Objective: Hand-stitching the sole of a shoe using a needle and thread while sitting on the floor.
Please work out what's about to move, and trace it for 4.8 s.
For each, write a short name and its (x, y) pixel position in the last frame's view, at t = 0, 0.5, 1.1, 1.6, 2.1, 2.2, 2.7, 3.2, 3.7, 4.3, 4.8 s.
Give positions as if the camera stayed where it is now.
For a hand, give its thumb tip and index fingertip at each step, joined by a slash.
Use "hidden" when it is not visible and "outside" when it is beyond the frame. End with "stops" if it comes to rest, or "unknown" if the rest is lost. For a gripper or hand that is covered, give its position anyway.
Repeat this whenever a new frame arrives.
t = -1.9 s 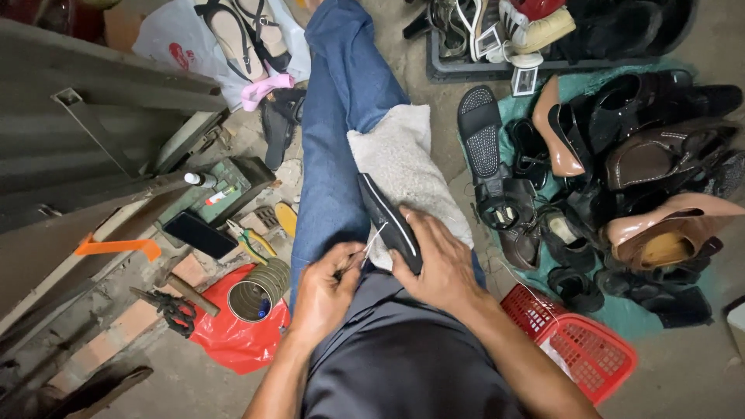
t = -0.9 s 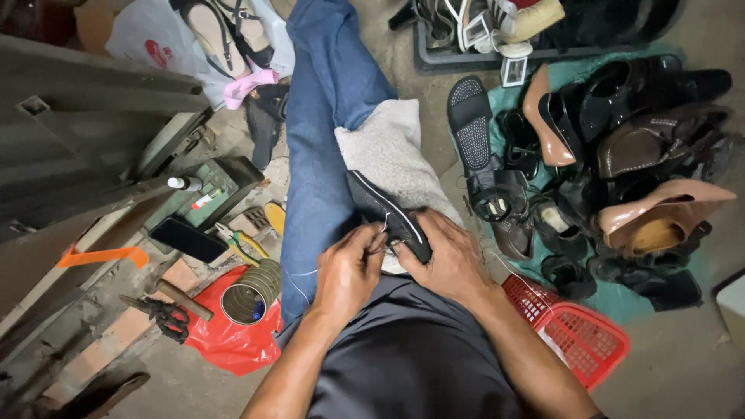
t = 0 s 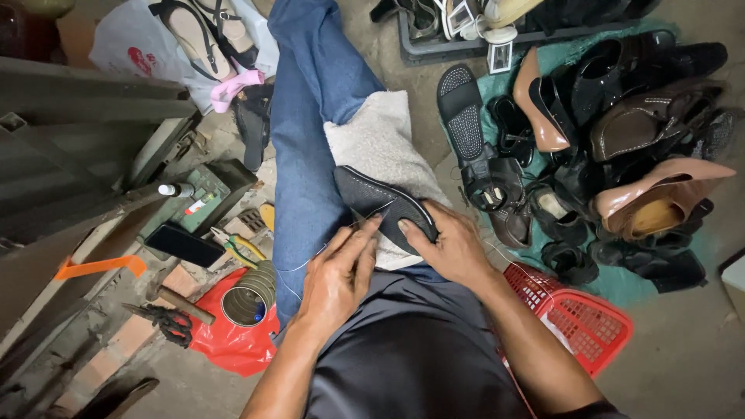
black shoe sole with white stripe: (385, 204) (384, 205) (379, 206) (358, 210) (354, 220) (353, 220) (358, 223) (350, 223) (350, 223) (364, 218) (371, 209)
stitching awl: (360, 220) (359, 221) (356, 218) (348, 216) (338, 220) (340, 220) (343, 228) (270, 271) (285, 269) (335, 255) (342, 226)
white thread: (297, 267) (297, 267) (297, 267) (297, 267) (343, 283) (343, 283) (344, 283) (311, 245) (329, 262) (346, 227) (353, 209)
left hand: (369, 244)/(384, 222) (370, 247)/(387, 223) (352, 255)/(376, 228) (330, 236)/(351, 226) (340, 227)/(341, 226) (341, 228)/(341, 228) (351, 238)/(346, 225) (307, 273)/(272, 284) (311, 252)/(309, 268) (353, 249)/(351, 258) (349, 212)/(341, 222)
right hand: (405, 218)/(405, 216) (403, 220)/(408, 221) (391, 230)/(403, 221) (357, 234)/(374, 219) (407, 200)/(404, 181) (377, 220)/(369, 199) (383, 214)/(369, 204) (386, 236)/(377, 211) (420, 280)/(430, 283) (357, 249)/(375, 228) (371, 229)/(399, 238)

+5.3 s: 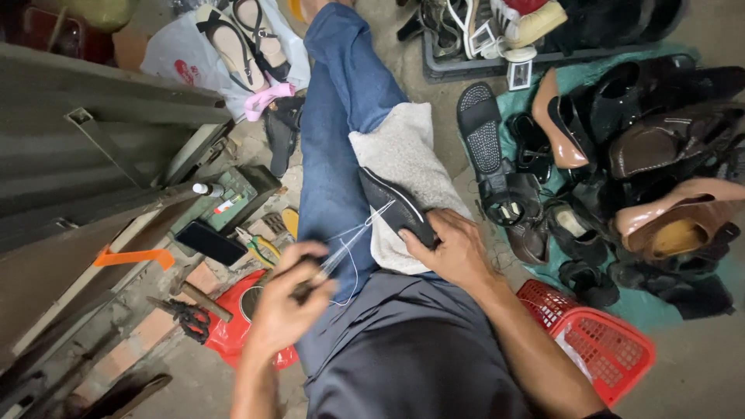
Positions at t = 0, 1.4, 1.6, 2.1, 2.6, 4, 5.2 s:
stitching awl: (309, 283) (375, 225) (375, 224) (376, 226) (377, 225) (395, 208) (380, 218)
white thread: (352, 239) (429, 200) (315, 269) stops
left hand: (332, 291)/(317, 292) (384, 234)/(392, 219) (385, 235)/(391, 213) (382, 238)/(390, 219) (389, 236)/(398, 217) (393, 231)/(410, 210) (375, 232)/(398, 221)
right hand: (408, 233)/(427, 231) (469, 201)/(473, 212) (493, 195)/(502, 192) (411, 211)/(412, 213) (404, 254)/(412, 214) (424, 213)/(430, 216) (395, 235)/(412, 228)

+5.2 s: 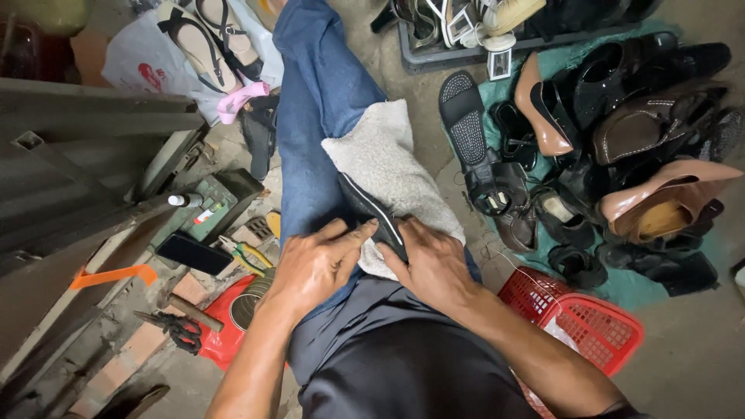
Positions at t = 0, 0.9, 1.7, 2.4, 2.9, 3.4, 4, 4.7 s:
black shoe sole with white stripe: (374, 214) (359, 232) (354, 232) (362, 232) (371, 217) (380, 211) stops
stitching awl: (360, 228) (347, 243) (311, 273) (337, 268) (349, 243) (361, 224) (169, 378) (360, 242)
white thread: (512, 263) (377, 233) (336, 251) (349, 245) (355, 227) (376, 213) (327, 242) (296, 242)
left hand: (355, 243)/(379, 229) (358, 250)/(352, 244) (339, 272)/(309, 282) (356, 264)/(361, 258) (355, 232)/(346, 257) (370, 218)/(372, 217) (184, 374)/(187, 379) (374, 248)/(368, 227)
right hand: (377, 244)/(394, 234) (395, 241)/(381, 237) (395, 264)/(423, 285) (360, 280)/(363, 224) (374, 251)/(398, 238) (384, 248)/(412, 245) (394, 244)/(401, 228) (385, 244)/(405, 245)

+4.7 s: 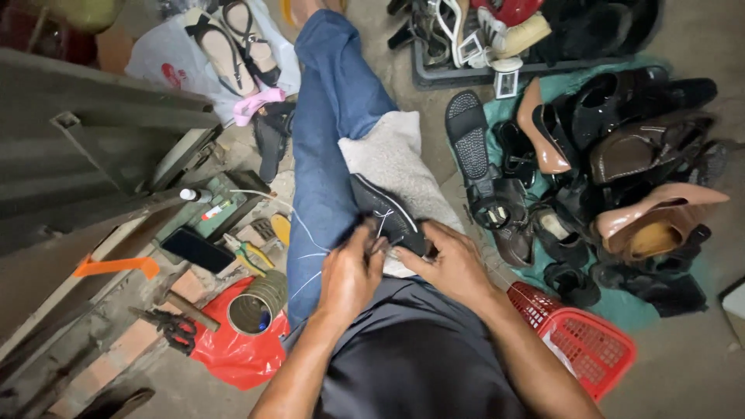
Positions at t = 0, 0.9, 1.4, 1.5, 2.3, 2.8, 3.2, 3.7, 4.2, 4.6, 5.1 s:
black shoe sole with white stripe: (391, 215) (391, 216) (367, 229) (367, 229) (401, 210) (403, 209) (388, 218) (369, 236) (361, 221) (371, 221) (371, 230)
stitching awl: (371, 244) (379, 246) (293, 259) (232, 276) (401, 218) (404, 216) (385, 227) (359, 241) hidden hidden hidden
white thread: (310, 239) (322, 239) (333, 248) (316, 245) (314, 272) (314, 272) (314, 272) (314, 272) hidden hidden hidden
left hand: (385, 251)/(379, 231) (390, 256)/(399, 231) (276, 267)/(289, 268) (241, 308)/(236, 278) (387, 244)/(409, 220) (391, 241)/(416, 220) (367, 246)/(393, 236) (342, 262)/(363, 238) (344, 236)/(351, 230) stops
right hand: (397, 247)/(416, 249) (397, 255)/(412, 214) (472, 221)/(462, 252) (492, 210)/(501, 205) (426, 229)/(421, 228) (424, 227)/(423, 232) (394, 246)/(408, 243) (400, 238)/(401, 211) (392, 221)/(386, 208) (399, 234)/(389, 209) (397, 247)/(377, 215)

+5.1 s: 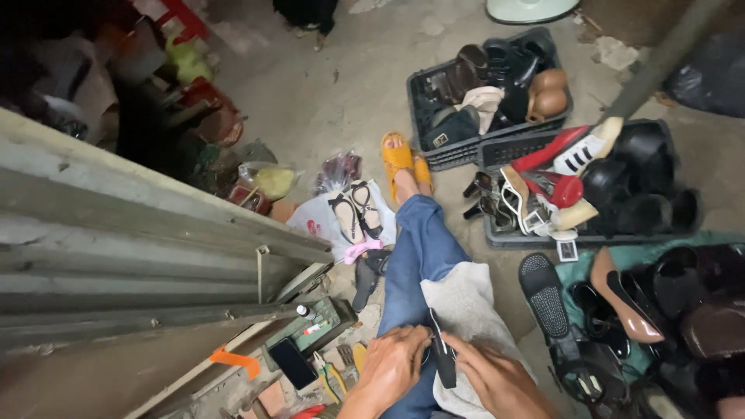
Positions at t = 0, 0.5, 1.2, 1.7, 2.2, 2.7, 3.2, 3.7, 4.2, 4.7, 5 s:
black shoe sole with white stripe: (442, 348) (441, 357) (438, 349) (438, 349) (442, 349) (461, 343) (468, 341) (465, 337) stops
stitching awl: hidden (424, 358) (393, 363) (386, 377) (411, 373) (445, 356) (339, 404) outside (450, 356) stops
white thread: hidden (445, 350) (414, 356) (419, 347) (429, 357) (449, 339) (416, 367) (412, 397) (462, 322) (403, 354) (401, 349)
left hand: (422, 346)/(427, 342) (429, 369)/(425, 357) (415, 371)/(384, 378) (408, 373)/(401, 391) (434, 372)/(438, 367) (451, 348)/(442, 354) (357, 411)/(362, 405) outside (473, 365)/(480, 355) (469, 362)/(477, 349) (469, 362)/(475, 348)
right hand: (465, 371)/(448, 336) (465, 365)/(454, 324) (462, 359)/(447, 322) (497, 396)/(495, 407) (434, 390)/(448, 337) (462, 361)/(488, 382) (487, 366)/(495, 366) (483, 362)/(491, 364) (489, 381)/(507, 378) (515, 353)/(515, 329) (503, 349)/(499, 359)

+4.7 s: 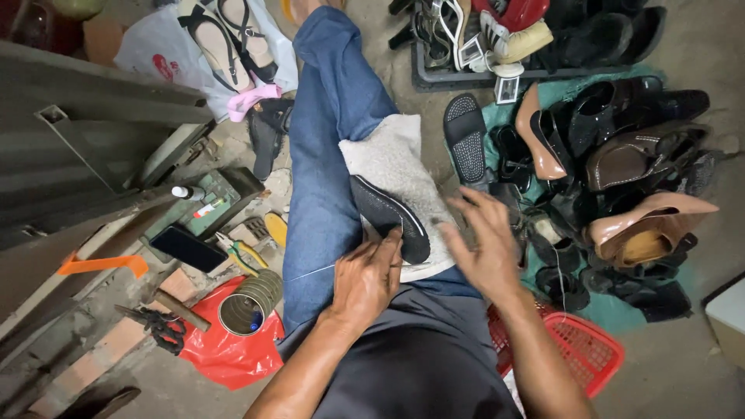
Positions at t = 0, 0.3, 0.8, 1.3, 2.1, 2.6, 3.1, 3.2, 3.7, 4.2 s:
black shoe sole with white stripe: (391, 219) (390, 217) (394, 217) (400, 214) (399, 214) (388, 221) (386, 227) (380, 236) stops
stitching awl: (375, 237) (373, 237) (375, 236) (371, 221) (396, 234) (384, 239) (379, 244) (371, 245) (370, 251) (374, 254)
white thread: (317, 271) (313, 270) (321, 267) (321, 267) (321, 267) (321, 267) (321, 267) (432, 246) (429, 255) (423, 254)
left hand: (396, 246)/(404, 229) (396, 245)/(402, 229) (402, 248)/(408, 230) (384, 238)/(394, 223) (394, 253)/(410, 240) (374, 253)/(394, 243) (368, 256)/(389, 245) (358, 258)/(377, 239) (380, 254)/(369, 260) (386, 261)/(367, 266)
right hand: (443, 225)/(446, 200) (433, 225)/(427, 236) (401, 258)/(431, 248) (415, 233)/(427, 239) (420, 231)/(426, 237) (395, 247)/(409, 248) (392, 262)/(403, 256) (431, 241)/(425, 251) (413, 261)/(403, 258) (404, 243)/(394, 236)

